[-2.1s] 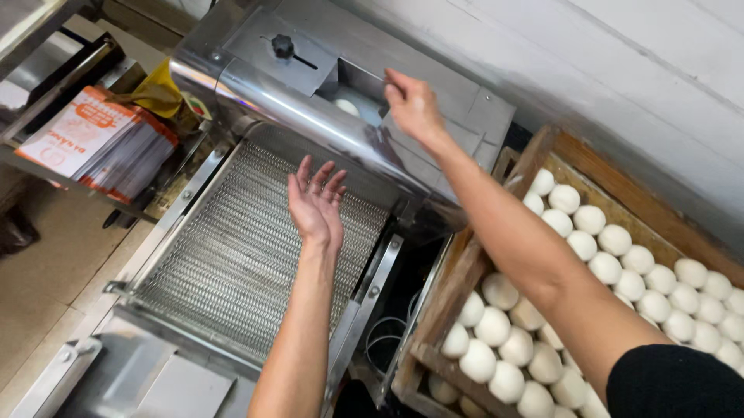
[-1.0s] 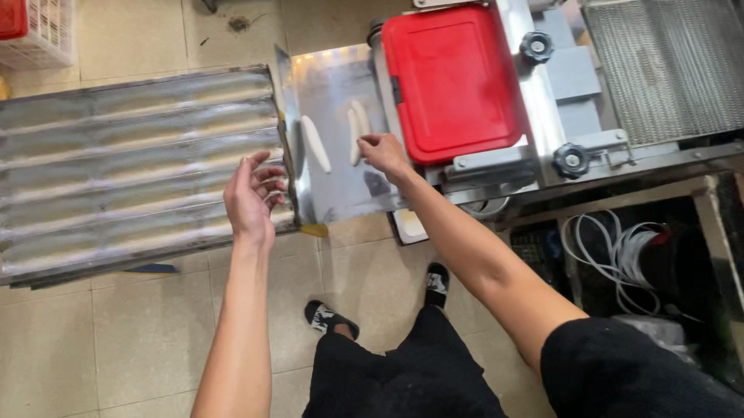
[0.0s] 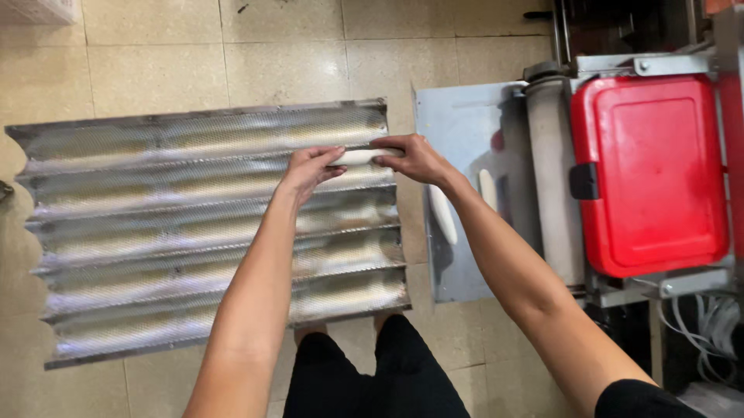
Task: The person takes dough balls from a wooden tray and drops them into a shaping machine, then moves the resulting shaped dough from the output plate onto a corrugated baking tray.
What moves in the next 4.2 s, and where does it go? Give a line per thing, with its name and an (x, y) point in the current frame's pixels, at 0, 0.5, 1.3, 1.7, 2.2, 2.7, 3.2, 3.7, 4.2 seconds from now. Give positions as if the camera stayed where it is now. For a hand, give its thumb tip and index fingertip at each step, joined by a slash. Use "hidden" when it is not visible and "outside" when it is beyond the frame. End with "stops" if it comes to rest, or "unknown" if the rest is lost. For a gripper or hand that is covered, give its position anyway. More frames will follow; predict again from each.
shaped dough log: (363, 156) (291, 92) stops
shaped dough log: hidden (465, 145) (399, 195) (328, 159) (307, 133) stops
shaped dough log: hidden hidden (575, 177) (575, 177) (468, 118) (370, 158) (420, 159) stops
shaped dough log: hidden hidden (476, 121) (476, 121) (476, 121) (476, 121) (476, 121) (485, 138) (396, 192)
left hand: (341, 148)/(343, 151) (253, 122)/(239, 123) (379, 183)/(383, 188) (303, 158)/(293, 163) (357, 139)/(351, 141) (340, 166)/(342, 170) (288, 176)/(272, 184) (406, 164)/(402, 164) (368, 188)/(366, 192)
right hand: (376, 159)/(372, 142) (398, 128)/(399, 120) (410, 204)/(406, 186) (353, 160)/(352, 143) (460, 140)/(478, 139) (371, 182)/(367, 163) (445, 145)/(445, 141) (464, 150)/(474, 139) (398, 200)/(396, 187)

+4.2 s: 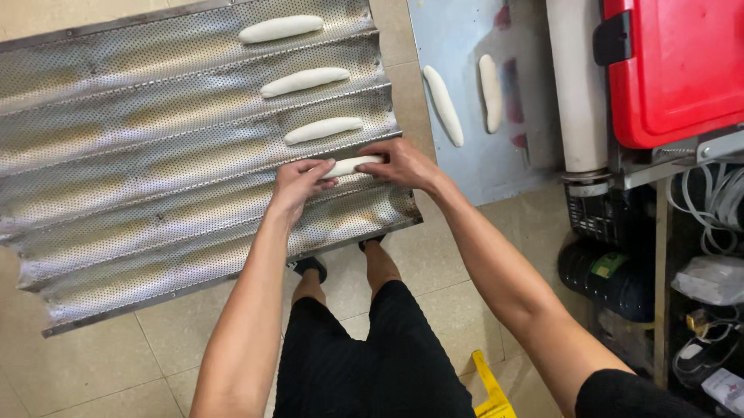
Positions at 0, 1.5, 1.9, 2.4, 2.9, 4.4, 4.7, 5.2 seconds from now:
shaped dough log: (443, 104) (443, 104) (411, 117) (329, 140) (195, 130) hidden hidden hidden
shaped dough log: (352, 166) (340, 197) (340, 197) (340, 197) (340, 197) hidden hidden hidden
shaped dough log: (491, 93) (370, 212) (344, 246) (344, 246) (344, 246) hidden hidden hidden
left hand: (330, 163)/(332, 167) (346, 215)/(330, 218) (340, 170)/(336, 173) (312, 131)/(320, 129) (163, 130)/(162, 137) outside outside outside
right hand: (362, 171)/(361, 157) (391, 207)/(390, 190) (413, 134)/(423, 117) (337, 152)/(332, 123) (232, 127)/(213, 108) outside outside outside

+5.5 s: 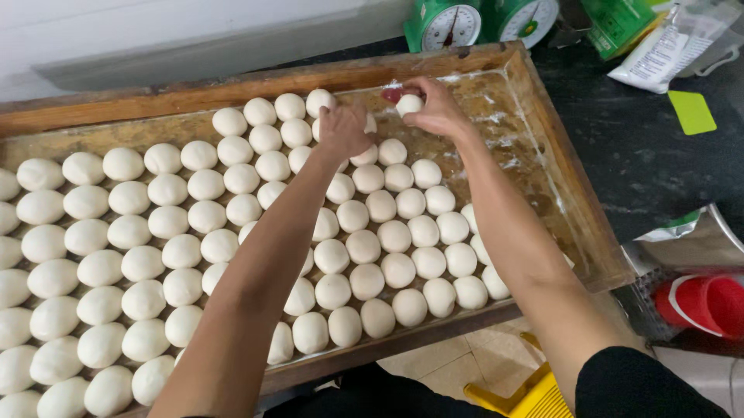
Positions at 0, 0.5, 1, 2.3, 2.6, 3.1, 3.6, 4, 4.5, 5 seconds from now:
round dough ball: (409, 106) (418, 65) (153, 101) hidden hidden hidden hidden hidden hidden hidden
round dough ball: (366, 122) (246, 136) (64, 158) outside hidden hidden hidden hidden hidden hidden
round dough ball: (229, 122) (235, 122) (69, 143) outside outside outside hidden hidden hidden hidden
round dough ball: (321, 103) (321, 103) (321, 103) (321, 103) (321, 103) (321, 103) (314, 108) (333, 96) (58, 125) outside
round dough ball: (40, 174) (40, 174) (40, 174) (40, 174) (40, 174) (40, 174) (40, 174) (36, 172) outside outside
left hand: (375, 139)/(363, 108) (236, 104)/(214, 110) (95, 150)/(64, 130) outside outside outside (15, 196)/(10, 182) (18, 125)/(22, 142) outside outside
right hand: (404, 123)/(404, 93) (418, 63)/(409, 61) (158, 77)/(153, 81) outside outside outside (312, 99)/(321, 84) (337, 103)/(348, 80) (106, 104)/(101, 102) outside

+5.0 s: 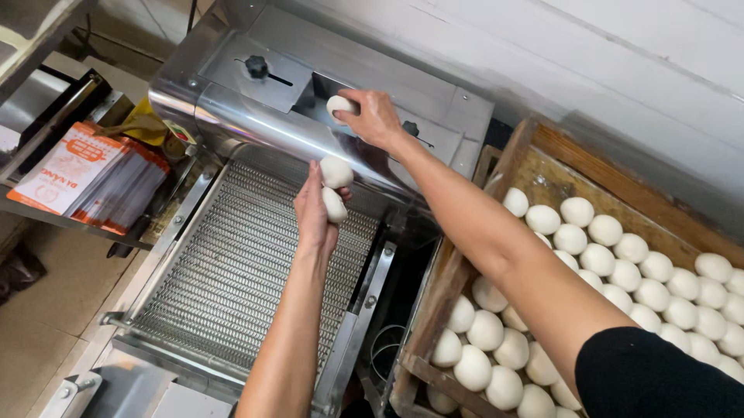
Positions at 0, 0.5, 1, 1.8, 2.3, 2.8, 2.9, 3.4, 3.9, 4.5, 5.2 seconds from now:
round dough ball: (332, 204) (347, 172) (348, 132) hidden hidden hidden hidden hidden hidden hidden hidden
round dough ball: (336, 172) (338, 106) hidden hidden hidden hidden hidden hidden hidden hidden hidden
left hand: (316, 166)/(335, 165) (312, 149)/(336, 139) (305, 138)/(334, 121) (133, 346)/(170, 302) outside outside outside outside outside outside outside
right hand: (337, 111)/(340, 88) (331, 113)/(337, 95) (341, 144)/(345, 116) (334, 226)/(323, 192) outside outside outside outside outside outside outside

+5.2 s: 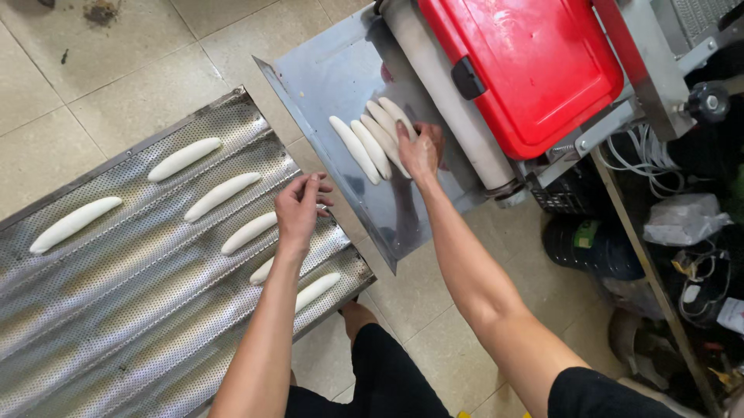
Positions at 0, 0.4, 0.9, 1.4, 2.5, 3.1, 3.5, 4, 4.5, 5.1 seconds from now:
shaped dough log: (398, 117) (322, 233) (80, 288) (32, 291) stops
shaped dough log: (382, 120) (382, 120) (382, 120) (345, 127) (78, 327) stops
shaped dough log: (384, 142) (384, 142) (384, 142) (384, 142) (384, 142) (348, 132) (234, 253) outside outside outside
shaped dough log: (371, 147) (371, 147) (371, 147) (371, 147) (371, 147) (371, 147) (371, 147) (371, 147) (371, 147) (339, 154)
left hand: (315, 177)/(325, 176) (312, 197)/(318, 191) (133, 240)/(134, 241) (182, 218)/(182, 219) (137, 293)/(123, 305) (288, 195)/(289, 191) (249, 212)/(254, 200) (5, 286)/(13, 283) (30, 292)/(34, 288) (266, 212)/(270, 203)
right hand: (401, 126)/(417, 125) (344, 201)/(337, 177) (163, 245)/(157, 226) (360, 126)/(375, 117) (220, 225)/(220, 210) (356, 139)/(370, 124) (287, 195)/(277, 210) (54, 289)/(45, 267) (208, 174)/(208, 162) (351, 150)/(369, 124)

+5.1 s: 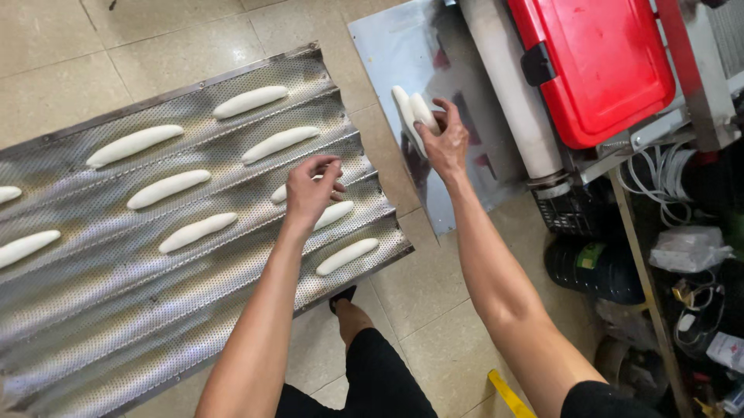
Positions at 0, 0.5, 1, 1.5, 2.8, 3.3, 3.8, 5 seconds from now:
shaped dough log: (424, 115) (123, 251) outside outside outside outside hidden hidden
shaped dough log: (406, 116) (406, 116) (406, 116) (398, 111) (178, 253) (178, 253) hidden hidden
left hand: (339, 164)/(341, 158) (191, 201)/(201, 200) (69, 217)/(45, 226) (263, 175)/(265, 168) (136, 250)/(127, 250) (468, 238)/(467, 225) outside outside
right hand: (417, 123)/(436, 103) (215, 217)/(205, 197) (158, 199)/(151, 184) (406, 122)/(424, 107) (232, 246)/(228, 224) (499, 243)/(502, 222) outside outside

